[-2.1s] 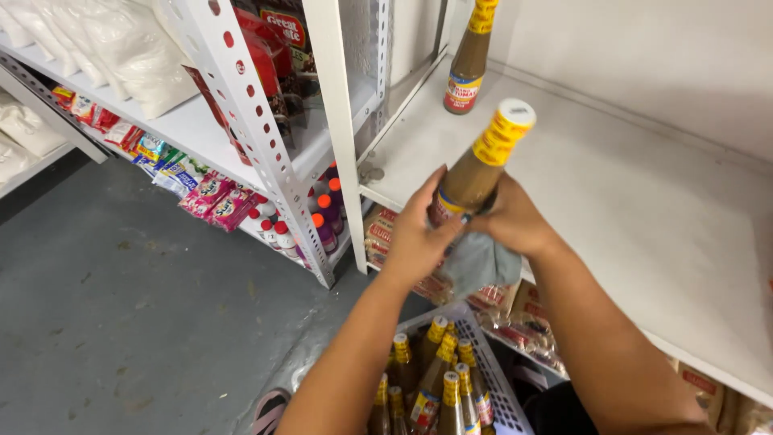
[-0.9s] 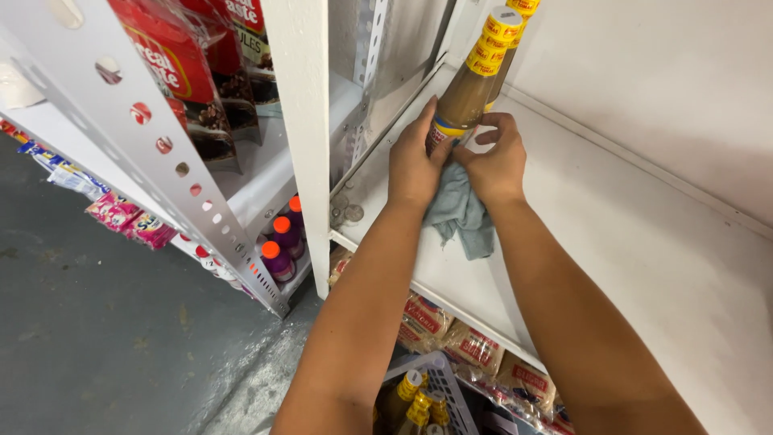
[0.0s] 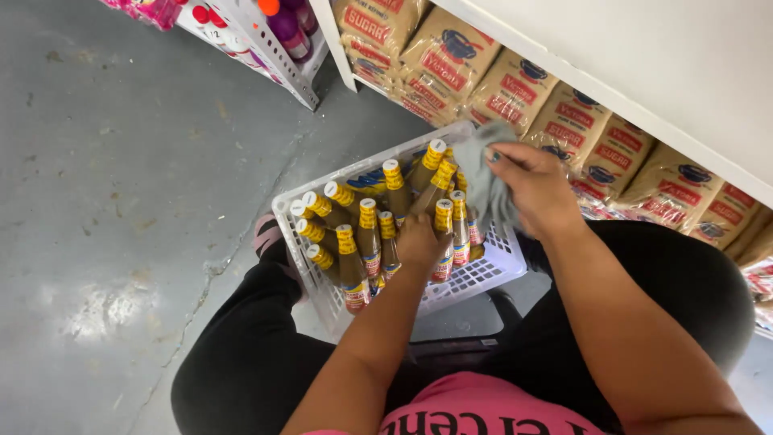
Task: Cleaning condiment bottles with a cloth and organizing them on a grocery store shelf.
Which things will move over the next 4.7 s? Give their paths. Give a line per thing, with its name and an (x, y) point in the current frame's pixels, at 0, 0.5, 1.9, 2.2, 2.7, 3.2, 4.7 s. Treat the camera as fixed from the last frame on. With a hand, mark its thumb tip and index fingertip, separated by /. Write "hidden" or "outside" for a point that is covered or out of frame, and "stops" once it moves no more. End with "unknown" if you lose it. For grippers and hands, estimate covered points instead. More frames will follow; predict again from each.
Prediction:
grey-blue cloth: (486, 175) (504, 137) (441, 93) (430, 124) (441, 162) (434, 124) (480, 77)
brown sauce bottle with yellow neck: (428, 203) (428, 188) (437, 193) (430, 186) (403, 144) (463, 166) (468, 173)
left hand: (455, 237)/(430, 221) (431, 217)/(404, 181) (441, 241)/(431, 159) (441, 226)/(411, 158) (421, 179)/(372, 108) (453, 221)/(437, 148) (476, 249)/(455, 148)
right hand: (492, 160)/(485, 152) (528, 122)/(525, 109) (448, 114)/(437, 82) (453, 101)/(455, 86) (426, 171)/(422, 136) (451, 140)/(474, 83) (525, 74)/(531, 44)

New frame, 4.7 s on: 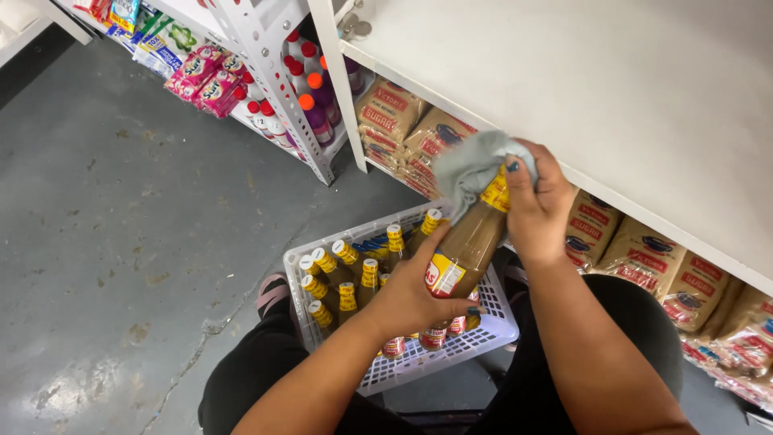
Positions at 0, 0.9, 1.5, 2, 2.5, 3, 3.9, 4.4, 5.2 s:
grey-blue cloth: (475, 166) (450, 226) (463, 188) (465, 215) (431, 285) (389, 235) (435, 292) (445, 221) (466, 82)
brown sauce bottle with yellow neck: (467, 245) (417, 201) (476, 201) (429, 205) (384, 242) (430, 277) (403, 265) (420, 251) outside
left hand: (477, 316)/(455, 223) (412, 230)/(410, 213) (457, 255)/(431, 217) (425, 220)/(370, 157) (373, 200)/(359, 186) (451, 279)/(437, 256) (429, 264)/(423, 243) (447, 257)/(440, 231) (458, 2)/outside
right hand: (512, 165)/(515, 142) (429, 265)/(455, 197) (452, 229)/(480, 171) (423, 252)/(446, 187) (422, 279)/(393, 232) (448, 225)/(428, 215) (419, 246)/(413, 233) (433, 252)/(434, 202) (440, 9)/outside

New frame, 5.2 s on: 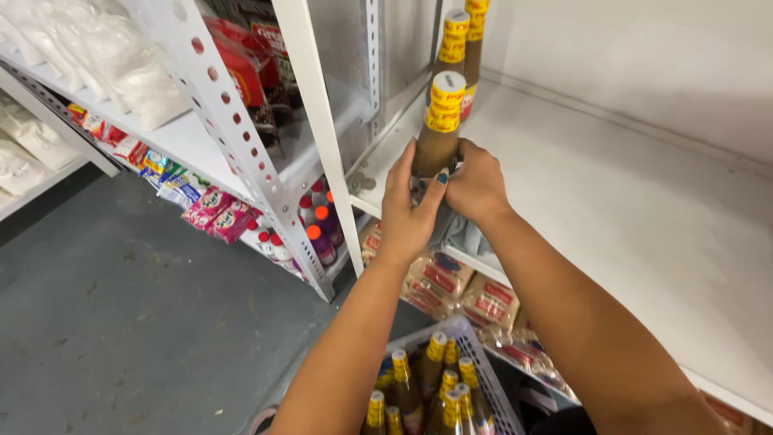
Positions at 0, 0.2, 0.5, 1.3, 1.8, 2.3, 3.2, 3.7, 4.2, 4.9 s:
grey-blue cloth: (457, 230) (453, 210) (447, 200) (495, 372) (455, 392) (452, 346) (434, 284) (480, 337) (461, 333) (435, 365)
brown sauce bottle with yellow neck: (437, 139) (431, 121) (425, 106) hidden hidden (415, 134) stops
brown sauce bottle with yellow neck: hidden hidden hidden hidden (437, 423) outside (424, 371) (460, 410) (433, 381) (423, 341)
left hand: (444, 180)/(413, 138) (433, 159)/(408, 123) (431, 152)/(403, 116) (405, 361)/(399, 349) (465, 423)/(440, 403) (476, 404)/(449, 376) (439, 423)/(429, 380) outside/(486, 434) (445, 425)/(415, 377) (433, 411)/(417, 367)
right hand: (429, 178)/(449, 151) (426, 158)/(444, 131) (421, 149)/(444, 109) (517, 341)/(512, 320) (475, 373)/(458, 356) (442, 375)/(439, 332) (445, 316)/(447, 271) (482, 313)/(477, 300) (457, 295)/(459, 287) (425, 341)/(422, 317)

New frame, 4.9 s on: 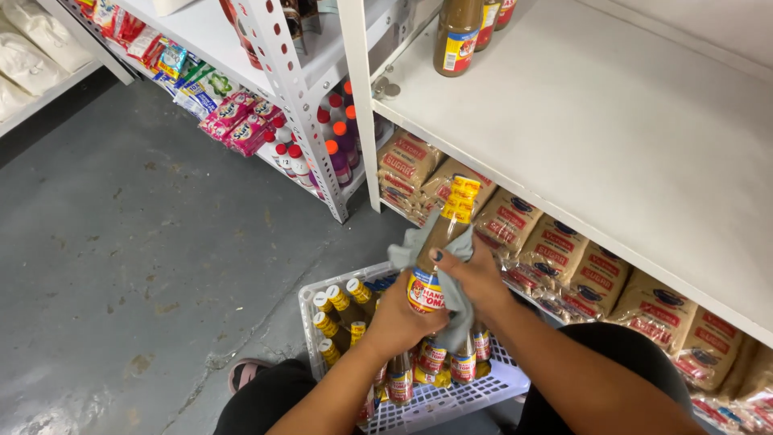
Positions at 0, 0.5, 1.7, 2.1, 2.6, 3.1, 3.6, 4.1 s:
grey-blue cloth: (449, 275) (462, 257) (490, 235) (494, 254) (463, 270) (453, 295) (443, 326) (421, 305)
brown sauce bottle with yellow neck: (440, 254) (454, 273) (457, 295) (450, 298) (453, 274) (439, 263) (398, 295) (375, 268)
left hand: (446, 314)/(431, 278) (433, 306)/(475, 308) (466, 340)/(457, 304) (452, 339)/(447, 284) (462, 339)/(464, 301) (403, 318)/(400, 294) (398, 257)/(406, 247) (341, 242)/(340, 240)
right hand: (442, 252)/(440, 232) (466, 240)/(443, 243) (503, 188)/(493, 183) (510, 209)/(485, 206) (464, 239)/(468, 221) (434, 275)/(429, 250) (420, 288)/(398, 279) (442, 243)/(408, 249)

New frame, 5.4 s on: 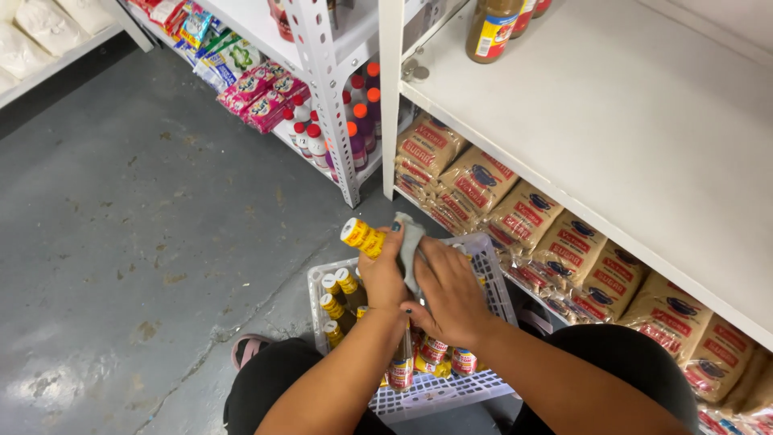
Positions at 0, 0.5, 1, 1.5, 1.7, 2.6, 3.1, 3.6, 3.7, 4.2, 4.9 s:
grey-blue cloth: (411, 251) (465, 363) (470, 263) (506, 172) (478, 151) (504, 133) (497, 135) (500, 154) (530, 175) (507, 338) (458, 319)
brown sauce bottle with yellow neck: (393, 263) (462, 297) (499, 162) outside outside outside outside (477, 30) stops
left hand: (394, 231)/(390, 231) (429, 263)/(434, 237) (487, 218)/(458, 150) (474, 92)/(462, 15) (470, 85)/(474, 14) (482, 69)/(469, 10) (483, 61)/outside (445, 201)/(435, 153) (432, 240)/(425, 203) (385, 325)/(363, 317) (380, 334)/(367, 319)
right hand: (402, 304)/(415, 246) (486, 341)/(421, 281) (473, 241)/(482, 201) (488, 119)/(513, 68) (471, 102)/(497, 58) (512, 35)/(534, 16) (507, 49)/(535, 19) (527, 173)/(526, 163) (547, 200)/(546, 187) (554, 323)/(525, 300) (473, 316)/(459, 299)

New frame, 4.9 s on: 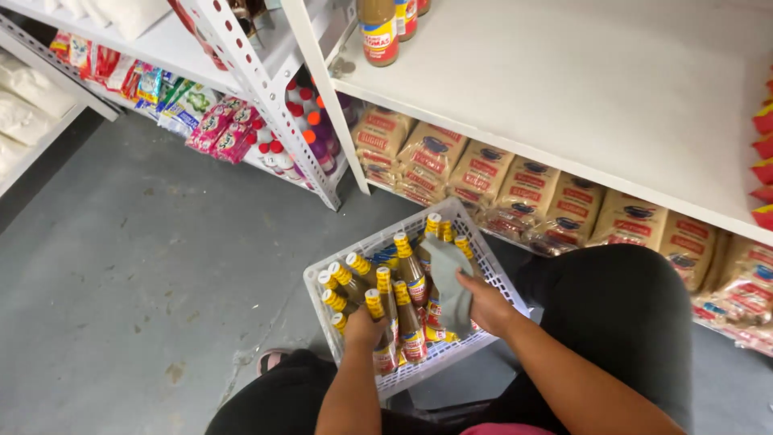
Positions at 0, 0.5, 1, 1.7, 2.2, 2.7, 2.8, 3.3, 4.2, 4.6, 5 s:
grey-blue cloth: (449, 280) (426, 246) (445, 295) (459, 249) (502, 266) (464, 270) (456, 282) (495, 345) (452, 245) (485, 267) (452, 272)
brown sauce bottle with yellow neck: (380, 335) (457, 320) (443, 359) (426, 275) (471, 354) (428, 267) (428, 269) (487, 373) (450, 267) (468, 253) (462, 259)
left hand: (390, 321)/(375, 312) (462, 316)/(443, 278) (410, 389)/(466, 372) (450, 335)/(403, 261) (463, 406)/(482, 328) (450, 333)/(398, 259) (445, 332)/(389, 254) (454, 390)/(490, 354) (460, 341)/(402, 253) (440, 287)/(427, 258) (413, 272)/(444, 271)
right hand: (461, 273)/(447, 264) (443, 275)/(433, 255) (481, 290)/(451, 228) (431, 313)/(437, 256) (557, 216)/(526, 203) (447, 297)/(453, 256) (433, 307)/(443, 264) (564, 319)/(518, 296) (440, 285)/(445, 239) (455, 241)/(482, 210) (438, 284)/(448, 233)

